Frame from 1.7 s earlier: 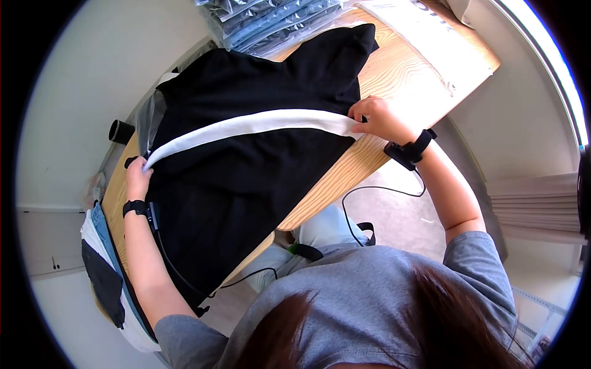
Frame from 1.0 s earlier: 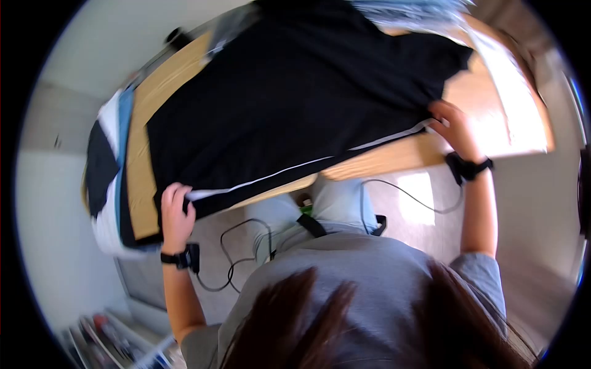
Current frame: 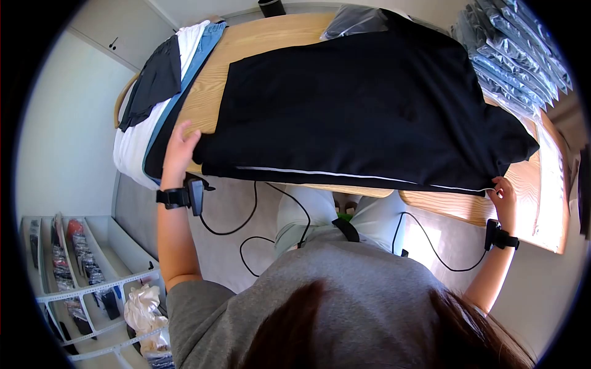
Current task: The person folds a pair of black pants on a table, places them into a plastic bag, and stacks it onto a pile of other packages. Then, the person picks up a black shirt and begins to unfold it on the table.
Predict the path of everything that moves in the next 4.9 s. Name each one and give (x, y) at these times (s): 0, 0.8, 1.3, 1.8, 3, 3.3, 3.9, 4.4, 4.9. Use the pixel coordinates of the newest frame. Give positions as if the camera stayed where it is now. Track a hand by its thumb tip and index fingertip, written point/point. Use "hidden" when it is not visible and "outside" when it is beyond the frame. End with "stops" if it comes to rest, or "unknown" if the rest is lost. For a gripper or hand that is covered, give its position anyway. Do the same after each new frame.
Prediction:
black garment with white stripes: (356, 111) (350, 115) (400, 128) (386, 115) (351, 104) (335, 103) (356, 124) (363, 122) (369, 131)
left hand: (198, 127)/(193, 117) (204, 150)/(197, 138) (270, 149)/(267, 123) (233, 154)/(232, 125) (241, 60)/(240, 53) (217, 78)/(217, 69) (223, 125)/(232, 116) (220, 122)/(233, 117) (221, 120)/(237, 113)
right hand: (491, 190)/(497, 189) (492, 190)/(496, 186) (415, 164)/(429, 140) (470, 177)/(487, 154) (429, 13)/(435, 17) (457, 28)/(455, 30) (441, 48)/(451, 42) (437, 16)/(439, 21) (493, 126)/(483, 113)

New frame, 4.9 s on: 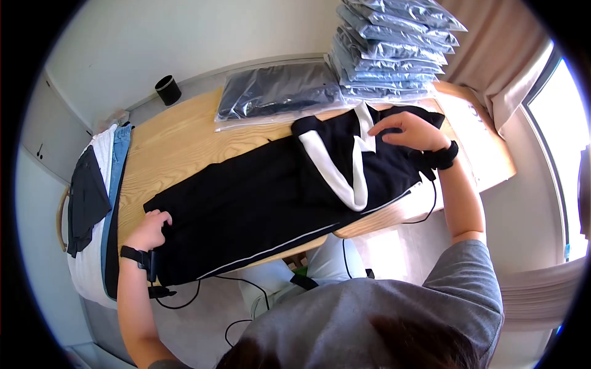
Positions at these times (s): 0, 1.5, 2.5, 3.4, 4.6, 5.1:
black garment with white stripes: (282, 198) (340, 176) (367, 179) (378, 212) (346, 182) (309, 183)
left hand: (156, 231)/(168, 221) outside outside outside/(314, 367) outside (142, 238)/(141, 235)
right hand: (388, 136)/(375, 130) (384, 103)/(376, 106) (393, 101)/(386, 96) (370, 318)/(352, 316) (375, 113)/(368, 111) (373, 112)/(370, 107)

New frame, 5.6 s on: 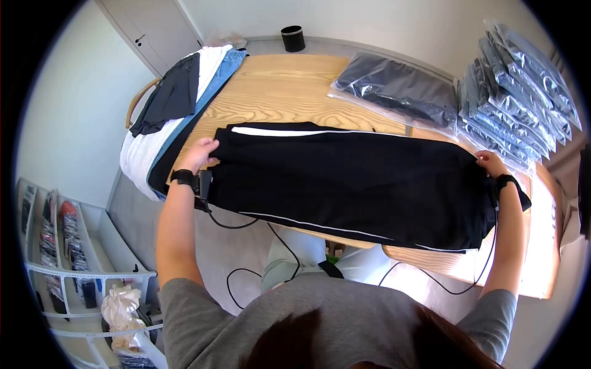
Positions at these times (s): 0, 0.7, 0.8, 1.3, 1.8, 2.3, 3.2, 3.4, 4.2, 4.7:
black garment with white stripes: (356, 183) (347, 180) (341, 182) (334, 180) (365, 186) (414, 192) (382, 191) (369, 185) (406, 205) (410, 206)
left hand: (217, 137)/(218, 140) (227, 137)/(235, 127) (234, 143)/(246, 136) (248, 148)/(255, 126) (247, 180)/(248, 150) (308, 197)/(306, 177) (306, 196)/(307, 178) (306, 196)/(307, 178) (465, 182)/(461, 172) (459, 165)/(453, 166)
right hand: (477, 160)/(475, 155) (483, 156)/(481, 146) (468, 146)/(467, 134) (425, 192)/(423, 154) (443, 246)/(452, 229) (531, 205)/(526, 211) (481, 231)/(478, 222) (486, 225)/(491, 219) (454, 198)/(455, 178) (472, 186)/(482, 169)

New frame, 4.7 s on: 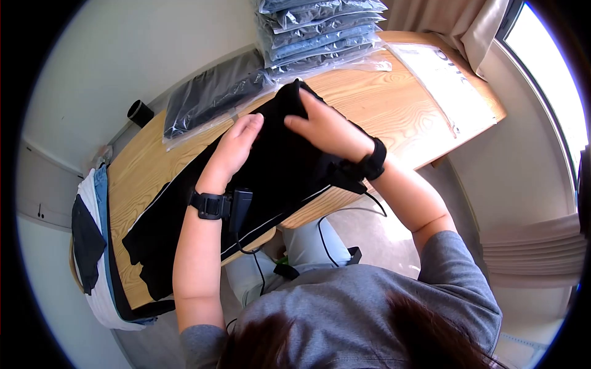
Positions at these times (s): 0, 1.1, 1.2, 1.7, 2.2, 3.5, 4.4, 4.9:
black garment with white stripes: (251, 183) (227, 179) (226, 179) (239, 195) (254, 184) (242, 189) (234, 194) (214, 197)
left hand: (259, 115)/(266, 118) (289, 159)/(287, 141) (292, 162)/(291, 140) (271, 100)/(274, 94) (291, 93)/(288, 91) (280, 113)/(276, 110) (246, 140)/(244, 133) (267, 157)/(257, 169)
right hand: (285, 118)/(291, 93) (310, 87)/(283, 83) (312, 89)/(285, 89) (291, 65)/(294, 69) (293, 81)/(297, 79) (297, 89)/(299, 87) (260, 199)/(262, 153) (282, 167)/(288, 148)

